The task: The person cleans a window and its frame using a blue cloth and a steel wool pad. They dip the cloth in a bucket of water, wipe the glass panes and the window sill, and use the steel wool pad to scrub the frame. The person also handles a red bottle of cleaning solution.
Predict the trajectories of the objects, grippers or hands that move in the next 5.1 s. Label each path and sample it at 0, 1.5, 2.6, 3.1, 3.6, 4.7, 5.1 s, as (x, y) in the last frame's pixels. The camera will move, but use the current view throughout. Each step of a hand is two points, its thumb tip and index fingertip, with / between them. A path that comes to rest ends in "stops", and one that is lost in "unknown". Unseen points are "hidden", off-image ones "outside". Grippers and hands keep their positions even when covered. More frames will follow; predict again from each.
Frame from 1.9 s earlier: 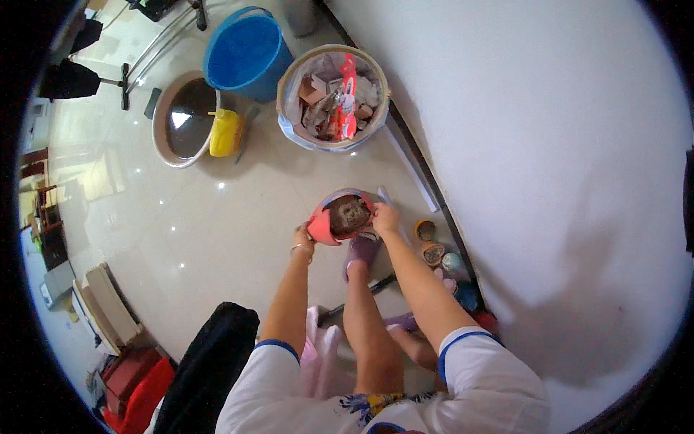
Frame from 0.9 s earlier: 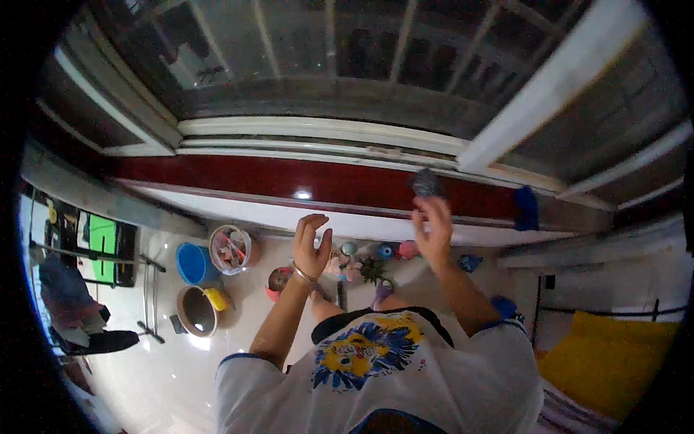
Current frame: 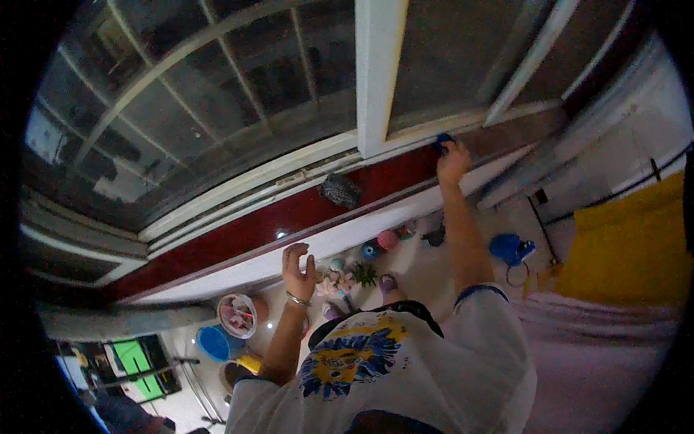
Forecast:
blue cloth: (445, 143) (483, 139) (497, 130) (402, 157) (473, 131) (541, 119) (551, 118)
left hand: (309, 257)/(307, 248) (402, 224)/(400, 214) (445, 226)/(443, 217) (421, 245)/(418, 237) (420, 229)/(418, 217) (484, 184)/(484, 173) (528, 143)/(523, 131)
right hand: (442, 154)/(443, 145) (480, 158)/(474, 147) (485, 142)/(479, 134) (388, 171)/(378, 166) (466, 148)/(457, 138) (533, 126)/(531, 116) (548, 124)/(537, 113)

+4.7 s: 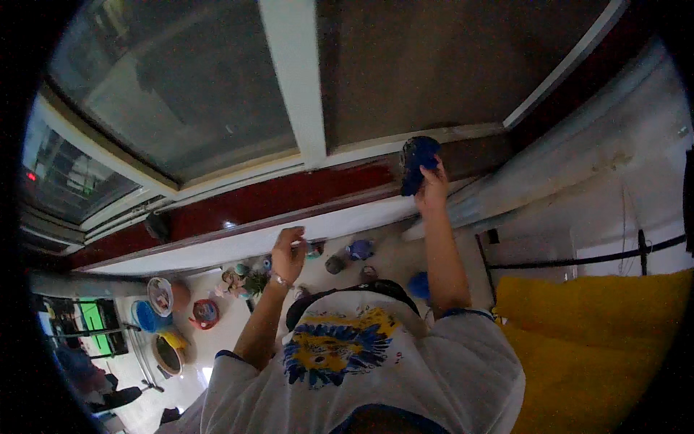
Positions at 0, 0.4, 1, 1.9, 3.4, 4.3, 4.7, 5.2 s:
blue cloth: (418, 163) (421, 167) (429, 179) (497, 149) (494, 144) (424, 155) (505, 138) (497, 145)
left hand: (302, 242)/(302, 229) (403, 193)/(398, 176) (424, 168)/(421, 155) (354, 232)/(351, 220) (337, 229)/(336, 215) (314, 233)/(314, 220) (338, 232)/(337, 219) (363, 226)/(364, 215)
right hand: (420, 168)/(426, 153) (443, 169)/(429, 151) (432, 182)/(430, 157) (494, 159)/(494, 144) (486, 147)/(494, 138) (429, 153)/(435, 142) (501, 140)/(508, 134) (495, 152)/(500, 143)

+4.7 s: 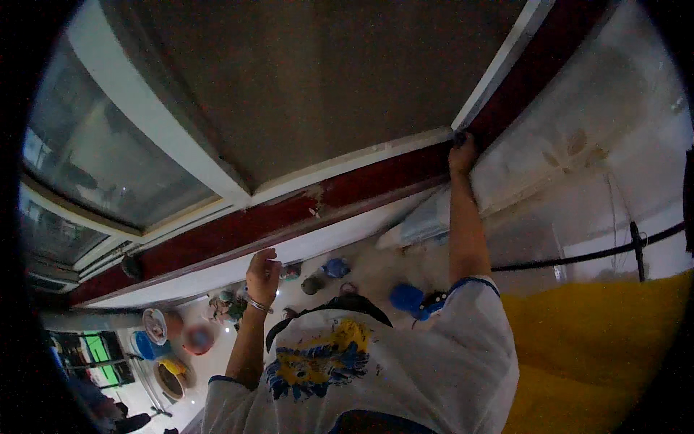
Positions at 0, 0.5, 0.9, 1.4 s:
blue cloth: (460, 139) (454, 148) (364, 175) (465, 144)
left hand: (276, 265)/(273, 254) (298, 259)/(295, 248) (288, 270)/(285, 259) (272, 274)/(268, 263)
right hand: (456, 142)/(464, 134) (452, 156)/(457, 145) (370, 185)/(370, 169) (457, 144)/(467, 138)

